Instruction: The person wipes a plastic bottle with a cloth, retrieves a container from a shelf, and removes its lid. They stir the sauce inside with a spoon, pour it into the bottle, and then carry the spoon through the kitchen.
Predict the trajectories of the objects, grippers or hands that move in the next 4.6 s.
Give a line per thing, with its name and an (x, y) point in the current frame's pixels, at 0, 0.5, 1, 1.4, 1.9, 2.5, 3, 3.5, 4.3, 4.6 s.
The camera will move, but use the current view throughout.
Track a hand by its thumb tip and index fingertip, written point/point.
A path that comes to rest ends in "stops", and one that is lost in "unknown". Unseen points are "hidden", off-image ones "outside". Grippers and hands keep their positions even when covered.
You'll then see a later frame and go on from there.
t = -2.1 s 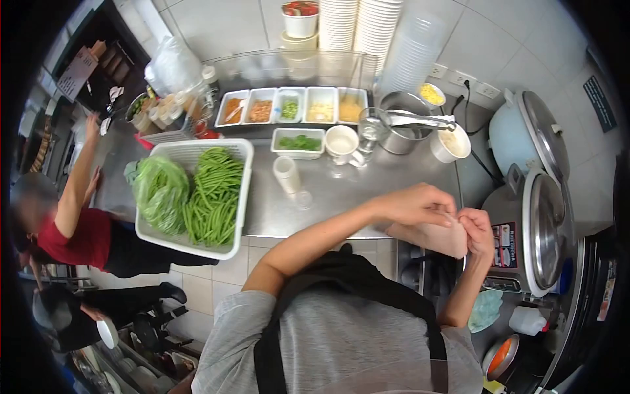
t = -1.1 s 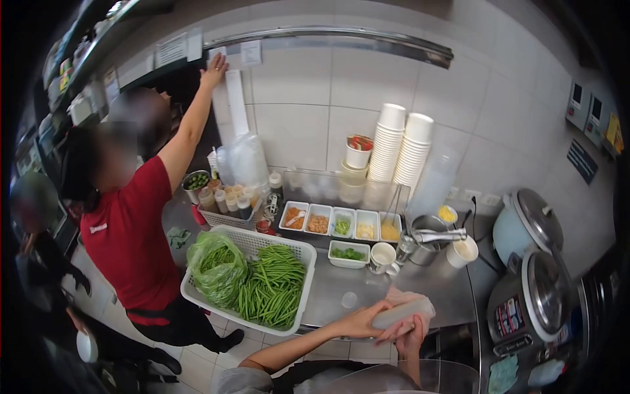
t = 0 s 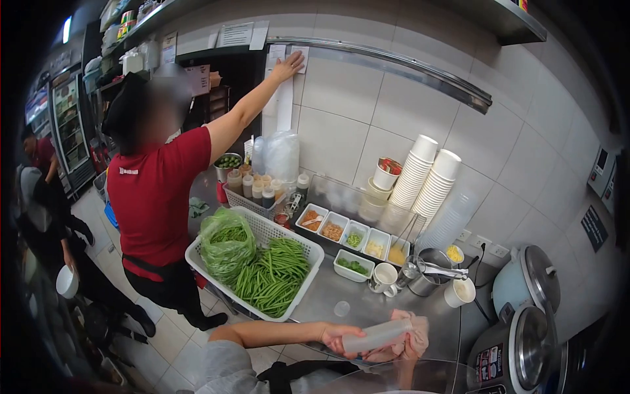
translucent plastic squeeze bottle: (377, 337) (386, 335) (383, 334) (384, 277) (397, 299) (381, 289) (371, 304) (375, 320) (340, 281) (332, 279)
pink cloth: (408, 333) (412, 326) (415, 309) (412, 299) (383, 288) (362, 323) (366, 338) (395, 327) (389, 312) (420, 326)
left hand: (366, 339)/(366, 351) (368, 335)/(379, 351) (370, 348)/(386, 331) (372, 300)/(370, 275) (394, 308)/(391, 303) (372, 313)/(368, 286) (369, 323)/(365, 297) (363, 324)/(369, 322) (346, 302)/(338, 283) (332, 302)/(321, 282)
right hand: (408, 332)/(410, 321) (423, 322)/(412, 316) (412, 313)/(409, 311) (413, 300)/(408, 294) (416, 293)/(398, 287) (378, 314)/(359, 305) (379, 328)/(369, 324) (403, 306)/(404, 299) (401, 307)/(399, 304) (418, 349)/(421, 328)

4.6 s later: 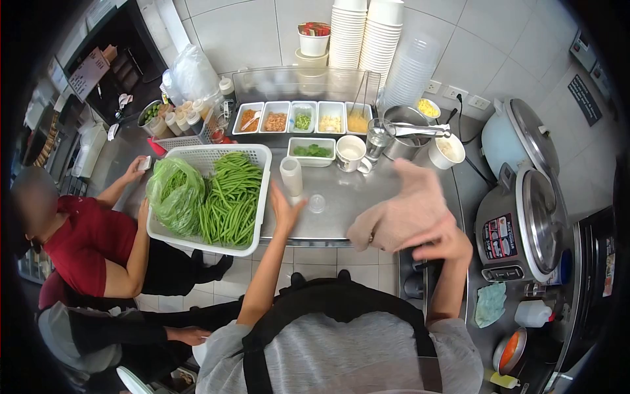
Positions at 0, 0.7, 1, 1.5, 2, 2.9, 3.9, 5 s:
pink cloth: (406, 214) (372, 210) (380, 204) (369, 184) (376, 182) (361, 189) (412, 197) (416, 200)
small clear bottle cap: (316, 204) (340, 196) (343, 192) (348, 185) (353, 179) hidden (324, 195) (322, 194)
left hand: (302, 201)/(281, 185) (343, 200)/(340, 183) (356, 183)/(365, 191) (369, 168)/(364, 172) (358, 158)/(375, 173) (339, 170)/(350, 178) (328, 203)/(322, 185) (379, 203)/(380, 200)
right hand: (412, 244)/(408, 216) (359, 202)/(357, 197) (367, 204)/(372, 203) (359, 195)/(362, 194) (361, 188)/(365, 174) (354, 182)/(357, 169) (412, 225)/(410, 191) (441, 228)/(443, 229)

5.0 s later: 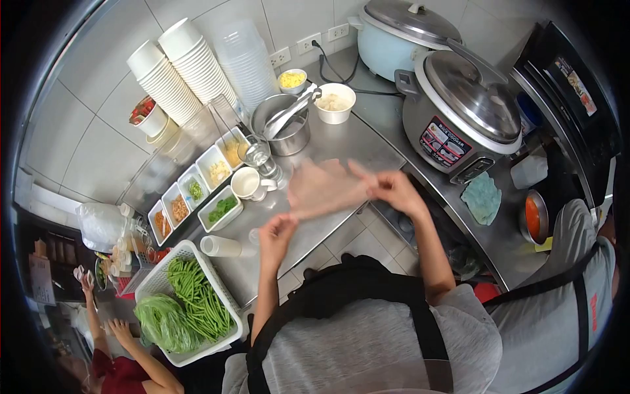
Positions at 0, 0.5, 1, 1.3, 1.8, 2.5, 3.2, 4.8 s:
pink cloth: (327, 187) (325, 188) (336, 171) (325, 145) (311, 135) (306, 140) stops
steel pot holding tongs and a white spoon: (282, 124) (282, 124) (279, 121) (278, 110) (277, 100) (278, 119) (283, 122) (283, 122)
left hand: (295, 220)/(294, 216) (298, 165)/(295, 161) (292, 133)/(300, 138) (292, 124)/(299, 120) (292, 115)/(298, 111) (289, 125)/(300, 136) (347, 151)/(344, 144) unknown
right hand: (369, 193)/(374, 191) (320, 201)/(312, 184) (328, 191)/(316, 174) (307, 170)/(296, 156) (290, 151)/(282, 139) (445, 193)/(430, 180) (548, 141)/(552, 138) unknown

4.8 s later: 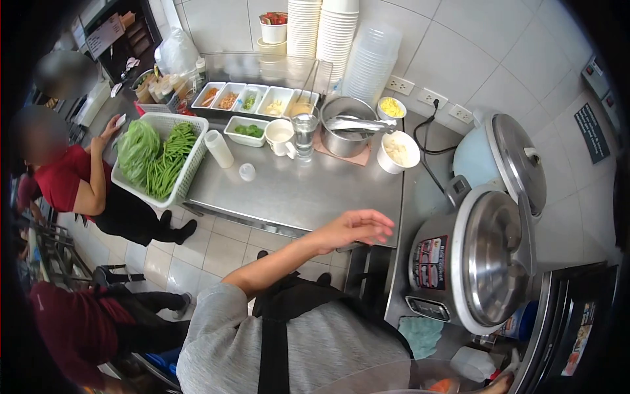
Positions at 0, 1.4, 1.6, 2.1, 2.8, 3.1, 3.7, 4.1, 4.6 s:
translucent plastic squeeze bottle: (219, 150) (218, 157) (209, 162) (196, 138) (212, 140) (191, 158) (189, 158) (215, 156) (215, 154)
white paper towel: hidden (204, 128) (193, 126) (184, 149) (217, 121) (192, 145) (220, 152) (279, 178) (276, 193)

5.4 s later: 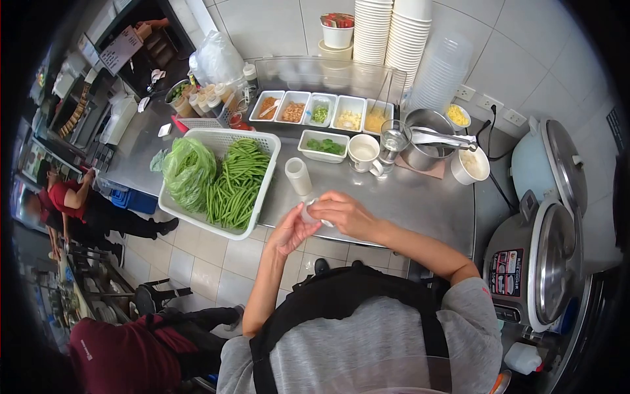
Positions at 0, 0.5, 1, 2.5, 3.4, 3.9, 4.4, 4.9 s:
translucent plastic squeeze bottle: (298, 177) (298, 177) (298, 177) (295, 173) (277, 158) (250, 140) (248, 142) (261, 148)
small clear bottle cap: (309, 214) (311, 212) (311, 212) (333, 206) stops
white paper towel: (323, 214) (343, 187) (316, 204) (291, 169) (287, 158) (264, 151) (257, 149) (249, 148)
left hand: (306, 207)/(318, 207) (316, 224)/(301, 188) (319, 224)/(288, 185) (307, 183)/(290, 163) (288, 169)/(274, 138) (249, 132)/(254, 123) (244, 142)/(240, 124) (244, 141)/(242, 131)
right hand: (326, 215)/(314, 212) (344, 188)/(335, 178) (317, 211)/(316, 199) (303, 155)/(296, 156) (294, 171)/(291, 163) (272, 177)/(264, 170) (269, 161)/(261, 154) (281, 167)/(276, 166)

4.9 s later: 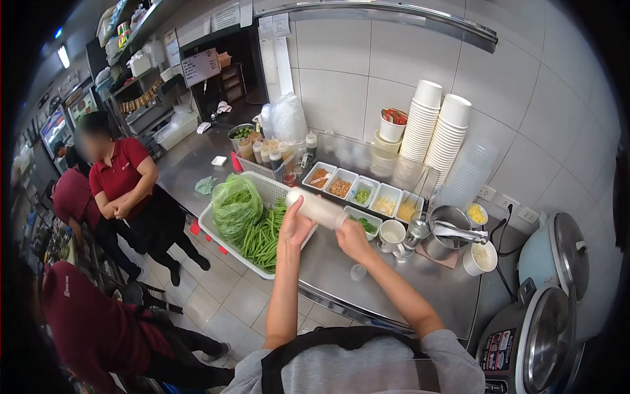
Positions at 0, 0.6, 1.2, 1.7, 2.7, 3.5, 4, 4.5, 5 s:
translucent plastic squeeze bottle: (316, 209) (313, 214) (311, 216) (302, 218) (293, 210) (306, 228) (321, 246) (331, 228) (322, 271)
white paper towel: (307, 205) (301, 211) (293, 202) (292, 211) (307, 218) (307, 220) (316, 228) (339, 224) (322, 254)
left hand: (305, 199)/(304, 190) (299, 199)/(299, 187) (301, 199)/(300, 191) (293, 208)/(290, 187) (274, 209)/(276, 187) (293, 232)/(311, 230) (308, 233)/(318, 225) (323, 236)/(322, 224) (328, 277)/(322, 256)
right hand: (328, 228)/(324, 226) (328, 245)/(317, 237) (322, 248)/(315, 234) (322, 242)/(311, 234) (323, 235)/(316, 223) (307, 254)/(303, 245) (312, 226)/(309, 205) (344, 215)/(342, 200) (332, 252)/(320, 254)

